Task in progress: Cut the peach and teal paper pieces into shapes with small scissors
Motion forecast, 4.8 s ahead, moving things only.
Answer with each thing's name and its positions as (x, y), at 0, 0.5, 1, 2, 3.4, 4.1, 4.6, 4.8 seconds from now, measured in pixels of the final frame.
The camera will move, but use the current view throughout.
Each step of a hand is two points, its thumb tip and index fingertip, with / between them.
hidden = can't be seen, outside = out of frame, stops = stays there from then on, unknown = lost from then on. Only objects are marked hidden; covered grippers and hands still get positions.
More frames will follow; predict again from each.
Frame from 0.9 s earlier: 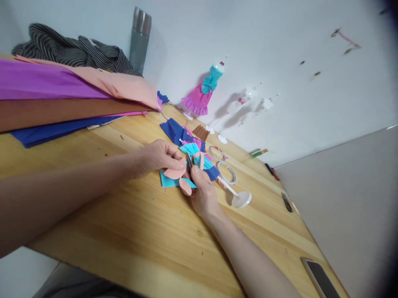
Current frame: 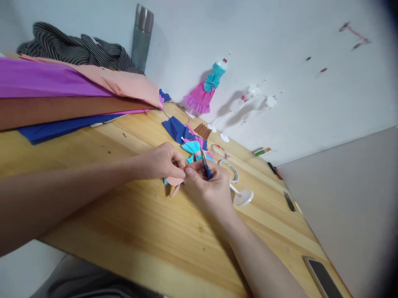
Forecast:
small blue-handled scissors: (205, 164) (204, 162) (223, 154) (221, 158) (208, 156) (212, 156) (210, 169) (204, 175)
peach paper bow: (175, 180) (176, 178) (189, 163) (187, 160) (185, 167) (186, 163) (184, 156) (183, 157)
left hand: (184, 177)/(178, 181) (189, 176)/(182, 180) (198, 157)/(182, 174) (193, 166)/(193, 170) (196, 172)/(182, 181) (187, 168)/(178, 176) (181, 162)/(178, 167) (180, 163)/(173, 166)
right hand: (187, 168)/(188, 175) (189, 166)/(191, 173) (202, 154)/(207, 165) (200, 158)/(202, 166) (189, 167)/(196, 173) (207, 154)/(199, 168) (216, 170)/(213, 187) (205, 177)/(207, 192)

